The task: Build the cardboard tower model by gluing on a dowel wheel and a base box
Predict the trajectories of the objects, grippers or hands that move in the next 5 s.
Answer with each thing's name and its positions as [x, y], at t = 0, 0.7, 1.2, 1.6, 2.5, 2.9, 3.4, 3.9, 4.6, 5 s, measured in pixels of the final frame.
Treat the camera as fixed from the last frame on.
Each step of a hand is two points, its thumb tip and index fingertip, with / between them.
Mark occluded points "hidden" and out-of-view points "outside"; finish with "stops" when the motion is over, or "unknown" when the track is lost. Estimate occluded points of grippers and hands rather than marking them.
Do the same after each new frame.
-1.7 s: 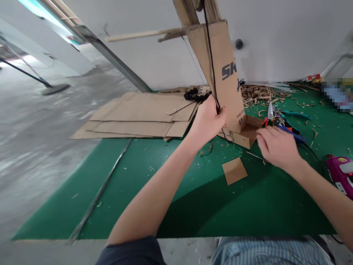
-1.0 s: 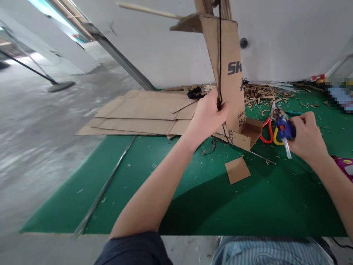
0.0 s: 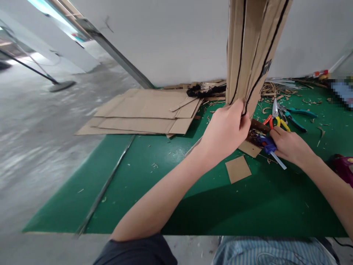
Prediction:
cardboard tower model: [253, 55] [254, 55] [252, 57] [251, 56] [252, 59] [254, 55] [253, 50] [253, 43] [246, 42] [240, 39]
blue hot glue gun: [267, 143] [267, 142] [267, 142] [267, 141] [268, 143] [269, 143] [270, 141] [272, 140] [274, 141] [277, 137]
left hand: [243, 114]/[243, 121] [245, 116]/[245, 121] [244, 116]/[245, 121] [244, 116]/[245, 121] [243, 116]/[243, 122] [244, 114]/[241, 121] [244, 112]/[243, 115] [243, 109]/[242, 110] [243, 107]/[243, 105] [242, 105]/[243, 103]

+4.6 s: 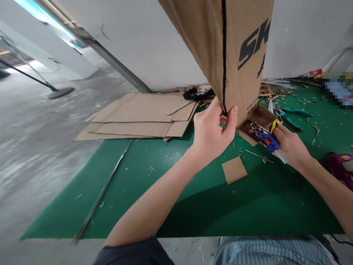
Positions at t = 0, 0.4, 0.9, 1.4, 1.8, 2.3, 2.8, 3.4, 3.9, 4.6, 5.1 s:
cardboard tower model: [233, 46] [227, 43] [222, 44] [221, 44] [222, 45] [222, 47] [222, 48] [226, 49] [221, 48] [208, 47] [203, 46]
blue hot glue gun: [268, 141] [271, 137] [272, 138] [270, 141] [274, 136] [271, 139] [268, 139] [267, 138] [278, 131] [272, 130] [271, 131]
left hand: [234, 109]/[235, 107] [233, 107]/[234, 105] [234, 107]/[232, 111] [235, 111]/[232, 116] [235, 111]/[231, 117] [236, 112]/[230, 119] [236, 111]/[229, 121] [236, 112]/[227, 125] [236, 111]/[230, 119] [233, 106]/[225, 116] [233, 107]/[226, 118]
right hand: [266, 139]/[269, 139] [267, 138]/[270, 137] [263, 140]/[270, 141] [260, 144]/[270, 145] [264, 139]/[274, 142] [261, 142]/[273, 144] [257, 143]/[267, 144] [255, 143]/[260, 140] [266, 133]/[279, 139] [256, 134]/[260, 141] unknown

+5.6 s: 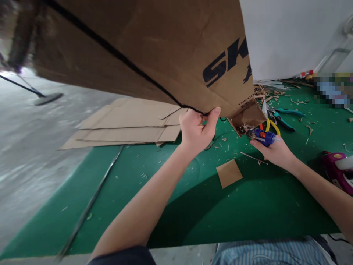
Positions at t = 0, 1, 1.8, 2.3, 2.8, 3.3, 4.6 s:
cardboard tower model: [179, 55] [172, 56] [171, 56] [174, 56] [177, 56] [183, 60] [190, 60]

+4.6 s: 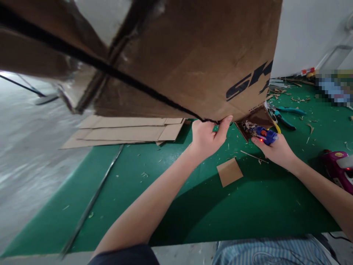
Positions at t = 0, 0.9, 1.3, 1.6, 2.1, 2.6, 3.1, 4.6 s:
cardboard tower model: [201, 66] [203, 62] [201, 61] [200, 61] [199, 60] [201, 61] [203, 61] [205, 60]
blue hot glue gun: [266, 135] [271, 139] [271, 139] [272, 139] [272, 140] [271, 140] [271, 139] [268, 139]
left hand: [230, 117]/[225, 131] [218, 108]/[215, 107] [217, 108]/[214, 108] [217, 108]/[213, 108] [217, 108]/[213, 108] [217, 108]/[214, 107] [218, 109]/[214, 108] [220, 110]/[216, 108]
right hand: [252, 139]/[261, 147] [273, 138]/[274, 138] [274, 138]/[276, 138] [273, 138]/[276, 139] [273, 139]/[276, 140] [273, 139]/[276, 140] [271, 139]/[275, 140] [269, 138]/[273, 140]

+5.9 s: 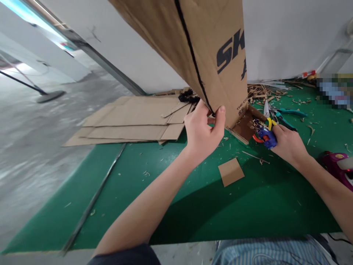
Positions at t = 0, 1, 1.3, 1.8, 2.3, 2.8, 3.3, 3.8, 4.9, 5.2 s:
cardboard tower model: [212, 52] [215, 52] [210, 53] [205, 51] [199, 53] [201, 62] [198, 62] [208, 68] [210, 72] [209, 71]
blue hot glue gun: [267, 137] [265, 135] [268, 136] [271, 137] [274, 134] [275, 130] [281, 134] stops
left hand: [223, 108]/[222, 106] [225, 109]/[225, 111] [222, 108]/[220, 108] [220, 105]/[217, 103] [213, 100]/[209, 99] [214, 102]/[209, 97] [215, 100]/[211, 93] [223, 106]/[219, 100] [231, 111]/[226, 107] [230, 110]/[226, 107]
right hand: [268, 136]/[272, 137] [265, 134]/[271, 137] [269, 135]/[273, 138] [271, 136]/[276, 139] [276, 136]/[279, 130] [277, 137]/[284, 117] [263, 144]/[257, 136] [268, 142]/[258, 138] [257, 145]/[263, 150] [259, 144]/[265, 152]

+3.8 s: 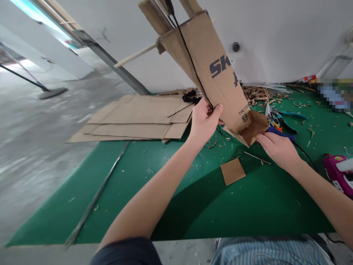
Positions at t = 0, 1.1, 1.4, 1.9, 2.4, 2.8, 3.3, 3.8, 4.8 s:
cardboard tower model: [212, 71] [213, 74] [213, 74] [214, 74] [207, 67] [213, 75] [227, 76] stops
blue hot glue gun: [278, 131] [278, 131] [278, 131] [278, 131] [278, 131] [273, 130] [290, 121] [285, 125] [291, 124]
left hand: [225, 105]/[220, 100] [231, 110]/[227, 106] [230, 110]/[227, 107] [229, 112]/[227, 108] [221, 106]/[218, 102] [215, 106]/[215, 102] [223, 104]/[224, 98] [211, 101]/[212, 100] [215, 133]/[213, 133]
right hand: [265, 141]/[256, 136] [255, 143]/[260, 148] [256, 142]/[263, 149] [257, 141]/[258, 143] [255, 141]/[256, 136] [283, 138]/[282, 125] [301, 131]/[298, 126] [296, 132]/[294, 126] [260, 149]/[252, 141]

